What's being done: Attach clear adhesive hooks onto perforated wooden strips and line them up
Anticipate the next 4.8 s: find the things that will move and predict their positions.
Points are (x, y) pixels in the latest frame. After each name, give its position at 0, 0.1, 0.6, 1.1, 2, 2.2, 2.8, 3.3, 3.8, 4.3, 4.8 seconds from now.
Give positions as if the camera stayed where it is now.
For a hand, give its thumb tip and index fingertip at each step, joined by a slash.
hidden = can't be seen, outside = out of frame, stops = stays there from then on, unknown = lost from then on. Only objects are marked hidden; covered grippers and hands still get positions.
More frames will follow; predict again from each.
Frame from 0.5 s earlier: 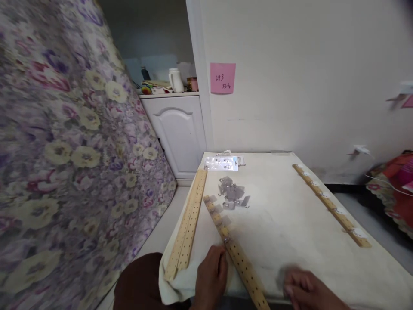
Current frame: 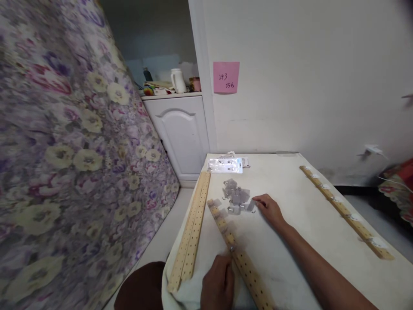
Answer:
perforated wooden strip with clear hooks: (235, 250) (235, 250) (235, 250) (235, 250) (240, 258) (240, 259) (241, 261) stops
clear adhesive hook: (250, 207) (249, 205) (257, 232) (283, 250) (273, 288) (265, 299) (246, 263) (248, 266) stops
left hand: (231, 268)/(235, 267) (231, 268)/(235, 267) (231, 267)/(236, 267) (235, 276)/(238, 274) outside/(256, 278) outside/(260, 292) (245, 277)/(243, 270) (243, 280)/(241, 270) (238, 295)/(246, 276) stops
right hand: (258, 202)/(254, 199) (257, 202)/(254, 202) (265, 228)/(262, 230) (291, 248)/(283, 245) (279, 283)/(272, 279) (272, 290)/(264, 287) (256, 264)/(250, 257) (257, 263)/(252, 257) (258, 263)/(252, 257) (258, 263)/(252, 258) (254, 264)/(253, 259)

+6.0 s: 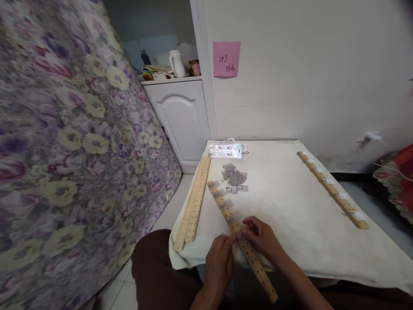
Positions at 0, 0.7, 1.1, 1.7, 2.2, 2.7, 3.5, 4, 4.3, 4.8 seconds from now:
clear adhesive hook: (243, 188) (244, 187) (246, 189) (263, 213) (257, 251) stops
left hand: (228, 251)/(238, 238) (228, 247)/(233, 238) (229, 247)/(234, 238) (231, 253)/(233, 247) (247, 261)/(253, 269) (251, 261)/(256, 274) (254, 262)/(257, 275) stops
right hand: (245, 231)/(244, 225) (248, 191)/(248, 186) (247, 193)/(249, 189) (271, 211)/(268, 213) (259, 249)/(258, 248) stops

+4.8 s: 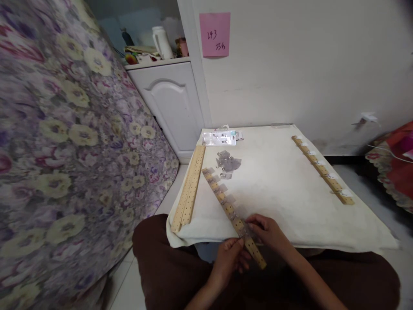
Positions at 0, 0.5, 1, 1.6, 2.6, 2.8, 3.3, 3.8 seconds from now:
left hand: (245, 238)/(246, 248) (245, 238)/(247, 247) (246, 239)/(247, 248) (247, 240)/(247, 248) (246, 240)/(247, 249) (246, 240)/(247, 248) (246, 241)/(248, 249) (241, 246)/(242, 251)
right hand: (251, 226)/(247, 226) (250, 226)/(246, 226) (251, 225)/(246, 225) (251, 225)/(246, 226) (246, 230)/(247, 224) (252, 227)/(251, 222) (269, 259)/(265, 263) (259, 260)/(257, 261)

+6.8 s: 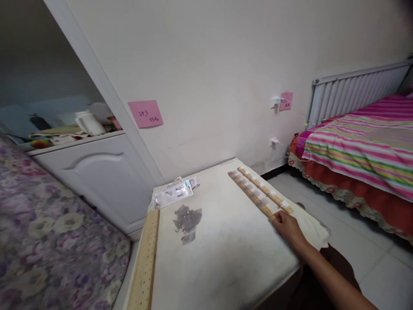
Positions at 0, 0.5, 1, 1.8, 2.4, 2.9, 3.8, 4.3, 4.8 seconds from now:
clear adhesive hook: (188, 239) (188, 239) (188, 239) (190, 237) (269, 222) (272, 209) stops
right hand: (272, 219)/(274, 221) (275, 221)/(277, 218) (277, 225)/(277, 224) (275, 224)/(274, 223) (278, 218)/(275, 216) (281, 206)/(280, 201) (279, 212)/(270, 205) stops

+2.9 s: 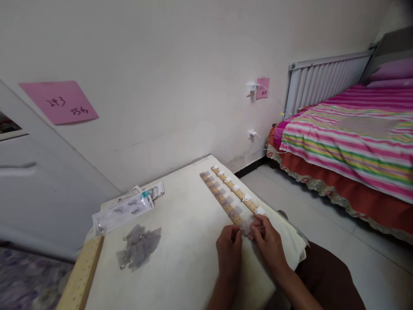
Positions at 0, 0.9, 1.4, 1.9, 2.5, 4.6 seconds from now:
left hand: (239, 231)/(241, 231) (240, 226)/(240, 226) (240, 227)/(240, 227) (239, 227)/(240, 227) (239, 227)/(241, 227) (202, 306)/(202, 302)
right hand: (254, 225)/(254, 216) (253, 231)/(243, 222) (251, 231)/(243, 223) (252, 230)/(244, 222) (251, 231)/(243, 222) (229, 284)/(234, 294)

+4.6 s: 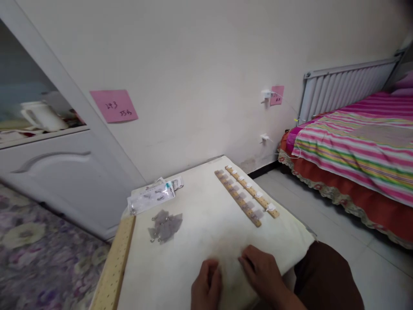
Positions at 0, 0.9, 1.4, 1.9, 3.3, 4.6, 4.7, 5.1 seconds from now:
bare perforated wooden strip: (121, 265) (121, 265) (121, 265) (114, 302) (169, 303) (200, 286) (193, 282) (193, 282)
right hand: (243, 258)/(246, 266) (242, 267)/(244, 271) (243, 269)/(246, 270) (244, 270)/(245, 270) outside unknown

